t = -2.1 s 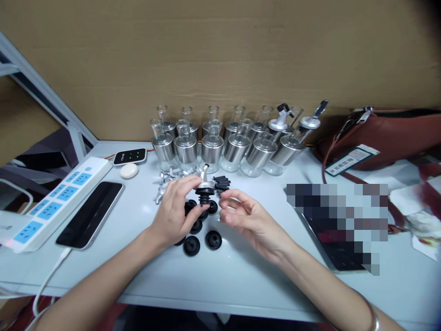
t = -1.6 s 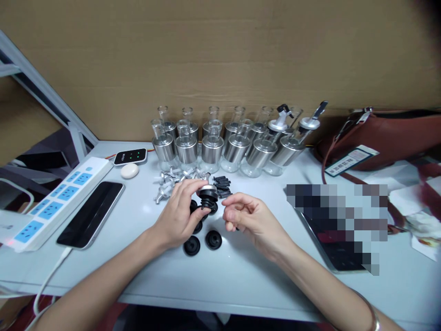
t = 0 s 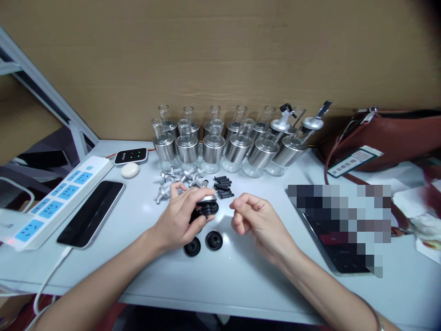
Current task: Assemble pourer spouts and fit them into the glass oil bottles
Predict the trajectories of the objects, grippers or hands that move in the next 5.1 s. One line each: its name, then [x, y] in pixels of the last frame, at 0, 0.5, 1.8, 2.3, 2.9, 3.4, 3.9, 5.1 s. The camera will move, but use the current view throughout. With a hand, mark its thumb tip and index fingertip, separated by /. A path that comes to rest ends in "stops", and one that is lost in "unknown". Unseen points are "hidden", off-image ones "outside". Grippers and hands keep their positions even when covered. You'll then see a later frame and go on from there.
silver pourer spout with black stopper: [207, 204] [204, 203] [213, 205] [216, 207] [216, 206] [216, 213] [216, 213] [215, 209]
left hand: [210, 213]/[215, 194] [208, 211]/[214, 189] [217, 215]/[217, 197] [218, 219]/[216, 199] [213, 216]/[205, 216] [211, 223]/[207, 220] [210, 223]/[204, 224] [215, 223]/[218, 208]
right hand: [229, 200]/[231, 208] [225, 208]/[227, 196] [226, 206]/[232, 202] [222, 215]/[219, 204] [224, 215]/[219, 205] [223, 224]/[219, 214] [222, 224]/[221, 216] [220, 222]/[216, 205]

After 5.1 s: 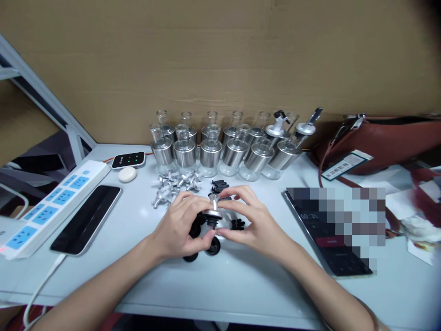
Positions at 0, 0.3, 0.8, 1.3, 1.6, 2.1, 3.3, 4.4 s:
black spout lever cap: hidden hidden hidden hidden hidden [227, 192] [223, 200] [220, 204]
left hand: [212, 227]/[215, 212] [208, 225]/[210, 213] [209, 225]/[210, 212] [208, 225]/[211, 215] [208, 226]/[210, 219] [206, 222]/[215, 215] [209, 217]/[217, 209] [203, 218]/[210, 220]
right hand: [218, 225]/[213, 209] [231, 201]/[230, 184] [240, 187]/[251, 179] [232, 190]/[230, 192] [224, 192]/[223, 191] [229, 192]/[233, 194] [222, 203]/[231, 205] [220, 207]/[217, 202]

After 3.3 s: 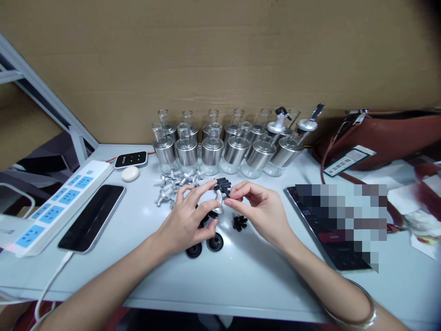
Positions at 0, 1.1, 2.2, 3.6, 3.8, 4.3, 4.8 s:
silver pourer spout with black stopper: [216, 207] [214, 209] [216, 210] [216, 214] [241, 187] [253, 162] [242, 147]
black spout lever cap: [225, 198] [223, 201] [222, 204] [224, 202] [243, 178] [252, 154] [256, 149]
left hand: [212, 214]/[219, 207] [206, 215]/[213, 217] [207, 221]/[213, 221] [212, 220]/[221, 212] [211, 215]/[218, 205] [208, 212]/[217, 207] [209, 213]/[218, 210]
right hand: [225, 200]/[234, 202] [223, 204]/[219, 199] [222, 213]/[218, 204] [223, 211]/[218, 214] [235, 184]/[236, 185] [247, 159]/[255, 165] [228, 142]/[235, 145]

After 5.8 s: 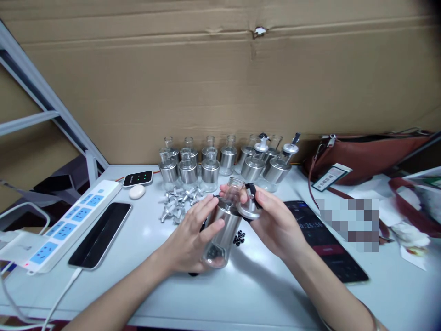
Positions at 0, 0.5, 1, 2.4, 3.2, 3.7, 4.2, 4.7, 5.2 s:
silver pourer spout with black stopper: [249, 208] [251, 197] [257, 191] [235, 183] [232, 187] [231, 189] [218, 177] [255, 149] [248, 160]
black spout lever cap: [251, 189] [258, 185] [261, 178] [236, 169] [234, 173] [233, 177] [218, 164] [262, 133] [250, 151]
glass oil bottle with steel sleeve: [223, 230] [225, 238] [228, 252] [229, 248] [227, 247] [227, 246] [221, 235] [239, 186] [240, 184]
left hand: [223, 252]/[226, 222] [229, 273]/[232, 236] [236, 311]/[232, 248] [234, 316]/[223, 240] [233, 298]/[230, 240] [233, 299]/[231, 240] [233, 277]/[220, 236] [213, 226]/[202, 204] [209, 222]/[202, 203]
right hand: [252, 192]/[242, 205] [259, 181]/[251, 194] [259, 183]/[262, 176] [241, 204]/[236, 178] [233, 207]/[234, 184] [234, 203]/[232, 189] [236, 231]/[234, 174] [236, 196]/[247, 175] [239, 190]/[244, 182]

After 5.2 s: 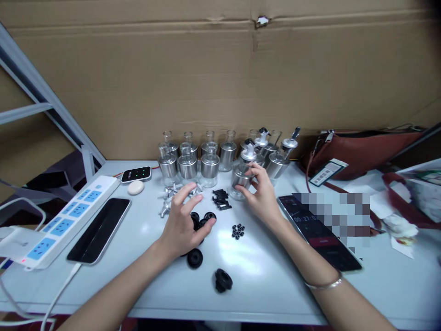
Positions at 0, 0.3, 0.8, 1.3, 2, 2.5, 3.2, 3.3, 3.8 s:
silver pourer spout with black stopper: [249, 154] [242, 144] stops
black spout lever cap: [252, 144] [244, 134] stops
glass oil bottle with steel sleeve: [241, 178] [233, 169] stops
black round stopper: [223, 280] [223, 280] [223, 280] [223, 280] [223, 280] [223, 280] [223, 280] [223, 280] [216, 266]
small black plug: hidden hidden hidden [238, 227] [234, 225] [214, 213] hidden hidden hidden
left hand: [210, 215]/[203, 196] [208, 215]/[204, 197] [215, 223]/[220, 212] [213, 221]/[220, 213] [213, 221]/[219, 212] [211, 214]/[214, 208] [207, 208]/[207, 212] [203, 204]/[204, 209] [169, 176]/[168, 184]
right hand: [239, 185]/[244, 177] [243, 182]/[237, 169] [242, 184]/[236, 166] [243, 225]/[238, 232] [238, 221]/[239, 230] [219, 209]/[216, 215] [216, 220]/[206, 215] [216, 241]/[206, 230] [221, 268]/[208, 266]

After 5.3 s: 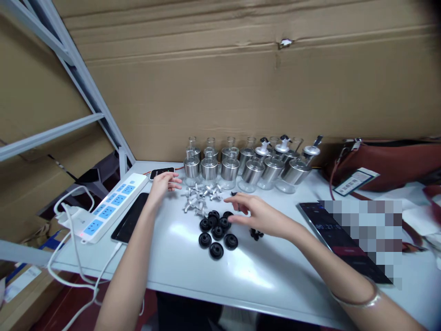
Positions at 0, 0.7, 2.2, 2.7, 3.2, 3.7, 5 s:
silver pourer spout: hidden [215, 193] [253, 194] [244, 211] stops
left hand: [176, 174]/[178, 176] [162, 165]/[160, 174] [213, 188]/[214, 182] [238, 218]/[245, 213] [237, 223]/[247, 213] [244, 224]/[247, 212] [244, 223]/[246, 212]
right hand: [227, 216]/[222, 204] [221, 197]/[220, 200] [258, 195]/[267, 202] [246, 208]/[251, 218] [246, 206]/[245, 204] [250, 206]/[244, 201] [251, 205]/[245, 207]

